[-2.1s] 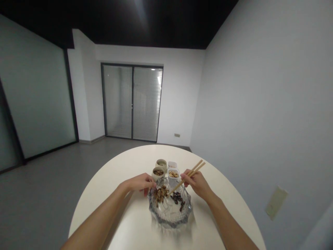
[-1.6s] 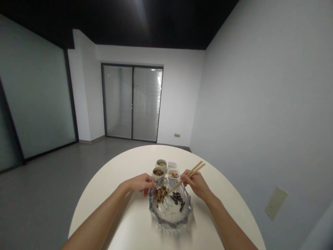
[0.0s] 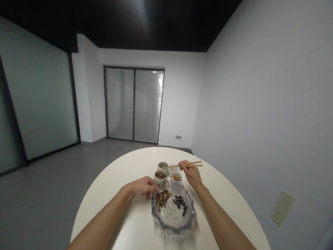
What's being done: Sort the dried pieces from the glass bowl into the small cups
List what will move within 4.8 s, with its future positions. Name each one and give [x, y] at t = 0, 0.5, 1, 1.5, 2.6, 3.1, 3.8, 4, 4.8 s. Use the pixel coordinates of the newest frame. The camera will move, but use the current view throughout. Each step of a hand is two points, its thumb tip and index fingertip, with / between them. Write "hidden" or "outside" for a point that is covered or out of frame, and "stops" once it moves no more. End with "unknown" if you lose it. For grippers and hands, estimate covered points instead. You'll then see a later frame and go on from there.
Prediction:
pair of wooden chopsticks: [185, 165] [201, 175] [196, 182] [194, 184] [197, 181] [197, 182] [195, 185] [197, 180] [184, 158]
right hand: [180, 162]/[179, 167] [197, 166]/[194, 178] [189, 174]/[193, 187] [189, 174]/[191, 186] [193, 171]/[192, 182] [192, 173]/[192, 185] [188, 177]/[191, 190] [192, 172]/[192, 184] [181, 152]/[178, 160]

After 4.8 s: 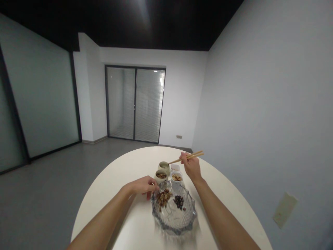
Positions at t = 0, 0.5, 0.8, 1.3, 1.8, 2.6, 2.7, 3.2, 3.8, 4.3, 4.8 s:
pair of wooden chopsticks: [186, 158] [185, 164] [200, 172] [191, 182] [194, 182] [192, 183] [192, 183] [193, 181] [192, 181] [195, 176] [182, 161]
small dark dried piece: hidden hidden hidden hidden hidden hidden hidden hidden [174, 196] [173, 184] [167, 164]
right hand: [182, 152]/[179, 160] [179, 161]/[178, 165] [191, 166]/[188, 175] [186, 176]/[188, 186] [189, 174]/[190, 185] [188, 175]/[189, 187] [188, 175]/[189, 187] [188, 174]/[189, 185] [187, 174]/[188, 185] [189, 170]/[188, 179] [177, 157]/[175, 162]

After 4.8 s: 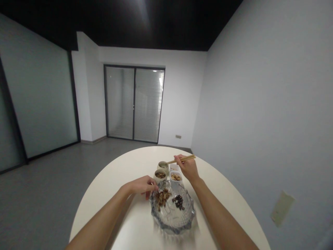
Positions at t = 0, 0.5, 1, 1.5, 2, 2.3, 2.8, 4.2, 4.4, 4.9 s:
pair of wooden chopsticks: [181, 160] [184, 164] [193, 179] [194, 182] [196, 181] [197, 182] [195, 182] stops
right hand: [175, 156]/[174, 161] [178, 162]/[177, 165] [187, 173]/[188, 182] [188, 175]/[191, 186] [191, 174]/[192, 184] [192, 173]/[194, 185] [189, 177]/[190, 185] stops

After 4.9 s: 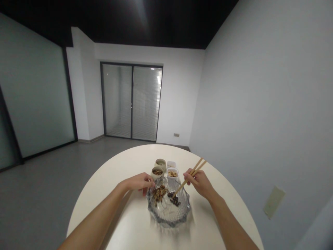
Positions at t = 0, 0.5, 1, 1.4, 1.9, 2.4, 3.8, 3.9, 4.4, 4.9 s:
pair of wooden chopsticks: [188, 178] [188, 178] [191, 174] [188, 177] [187, 178] [194, 167] [188, 176] [187, 176] [190, 175] [192, 177]
right hand: [184, 173]/[185, 182] [183, 172]/[184, 181] [187, 167]/[186, 175] [184, 170]/[184, 179] [182, 172]/[183, 181] [186, 163]/[185, 171] [184, 169]/[184, 178] [183, 171]/[183, 180] [186, 169]/[186, 179] [188, 168]/[188, 179]

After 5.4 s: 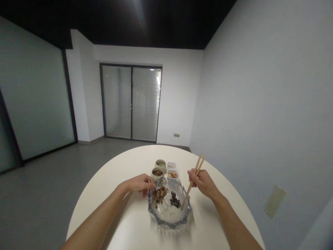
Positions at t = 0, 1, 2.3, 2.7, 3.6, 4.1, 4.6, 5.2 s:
pair of wooden chopsticks: [193, 181] [189, 178] [185, 156] [178, 158] [183, 176] [178, 181] [183, 176] [181, 178]
right hand: [187, 170]/[189, 183] [184, 172]/[185, 180] [181, 152]/[180, 159] [173, 154]/[173, 160] [179, 171]/[179, 178] [174, 177]/[175, 185] [179, 172]/[179, 179] [178, 174]/[177, 180]

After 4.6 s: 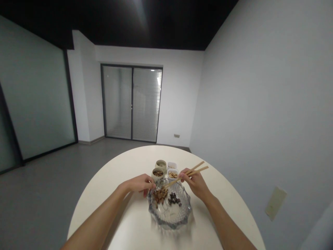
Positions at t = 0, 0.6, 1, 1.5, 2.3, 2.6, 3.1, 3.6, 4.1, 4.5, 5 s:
pair of wooden chopsticks: [184, 176] [181, 178] [182, 178] [189, 173] [176, 166] [185, 169] [179, 183] [186, 176] [182, 179] [181, 180] [185, 177]
small brown dried piece: hidden hidden [162, 190] [163, 178] hidden hidden hidden hidden hidden hidden hidden
right hand: [180, 172]/[180, 180] [178, 175]/[177, 180] [178, 175]/[177, 181] [183, 169]/[182, 175] [172, 163]/[171, 168] [181, 165]/[179, 171] [175, 178]/[177, 186] [182, 171]/[183, 179] [179, 175]/[179, 181] stops

